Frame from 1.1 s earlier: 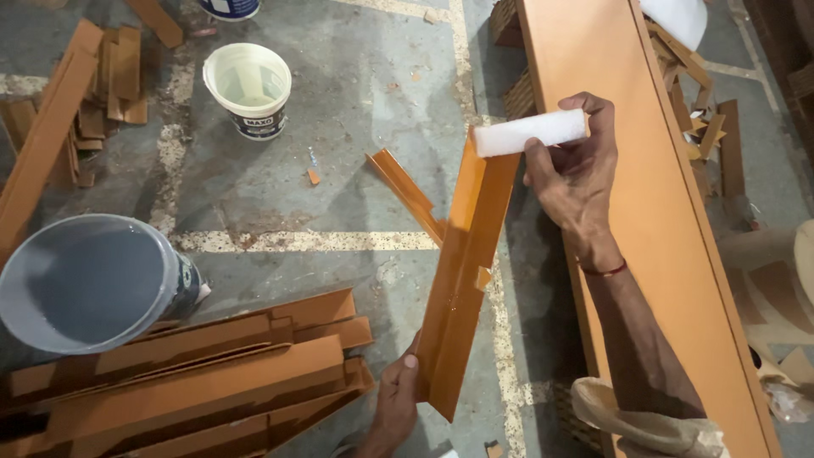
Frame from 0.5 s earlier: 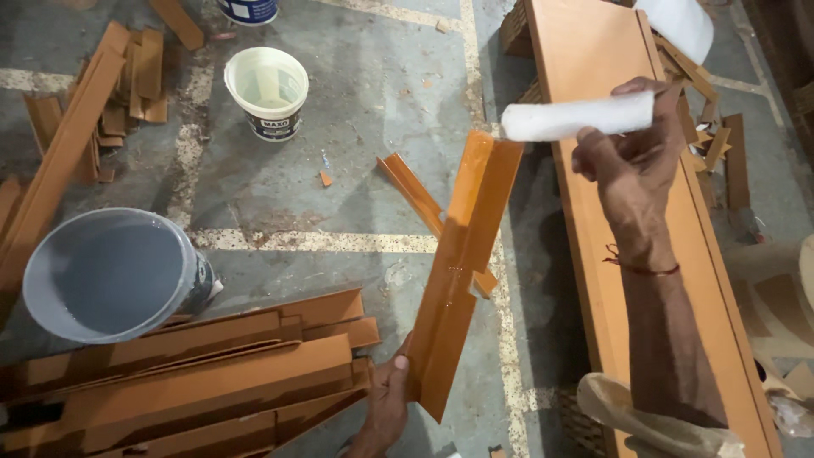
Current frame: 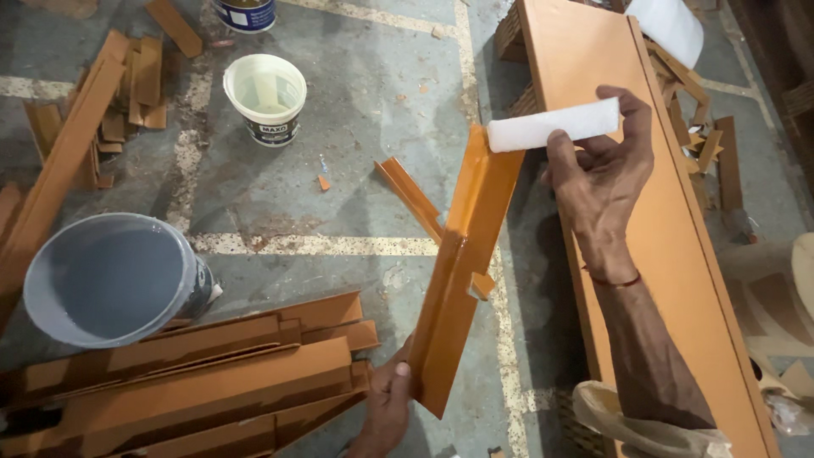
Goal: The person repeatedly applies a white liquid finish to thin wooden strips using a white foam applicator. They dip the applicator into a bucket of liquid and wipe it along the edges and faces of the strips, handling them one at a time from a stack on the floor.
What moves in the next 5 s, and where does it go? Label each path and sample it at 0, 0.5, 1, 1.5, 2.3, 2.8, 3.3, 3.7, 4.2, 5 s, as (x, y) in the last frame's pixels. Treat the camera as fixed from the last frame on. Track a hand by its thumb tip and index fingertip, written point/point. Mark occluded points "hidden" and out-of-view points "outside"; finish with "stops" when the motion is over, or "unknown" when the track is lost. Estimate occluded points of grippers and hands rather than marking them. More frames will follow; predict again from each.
notched orange-brown angled strip: (463, 267) (449, 250) (459, 255) (461, 258) (459, 256) (455, 254) (449, 249) (446, 248) (456, 278) (453, 292)
white foam applicator: (553, 126) (563, 98) (559, 99) (558, 110) (529, 145) (512, 172) (489, 205) (467, 254) (519, 157) (498, 177)
left hand: (403, 363)/(418, 336) (392, 353)/(404, 323) (395, 357)/(409, 327) (396, 362)/(411, 330) (395, 361)/(410, 328) (395, 361)/(409, 329) (393, 359)/(406, 324) (389, 361)/(401, 326) (398, 378)/(410, 346) (399, 381)/(413, 353)
right hand: (558, 134)/(601, 96) (566, 115)/(606, 98) (567, 113)/(599, 97) (566, 122)/(599, 107) (541, 153)/(559, 137) (523, 178)/(538, 164) (499, 214)/(510, 195) (484, 264)/(481, 242) (525, 166)/(547, 147) (505, 184)/(519, 164)

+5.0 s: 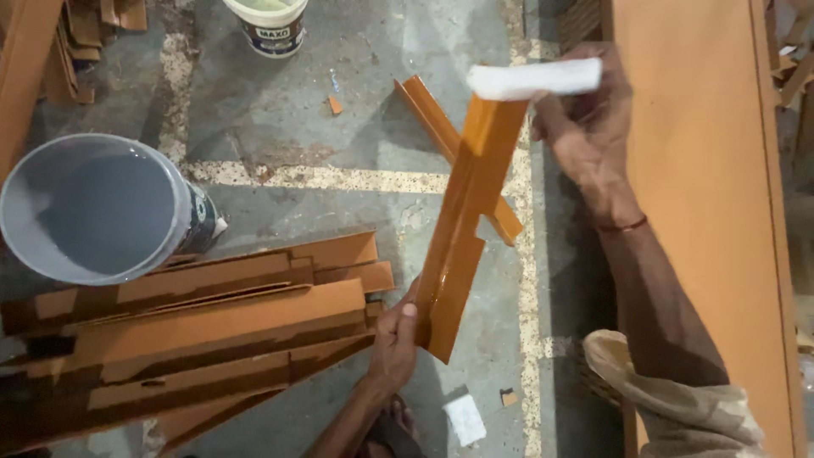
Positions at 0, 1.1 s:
notched orange-brown angled strip: (469, 216) (456, 197)
white foam applicator: (534, 80) (500, 149)
right hand: (542, 90)/(563, 62) (501, 163)/(511, 144)

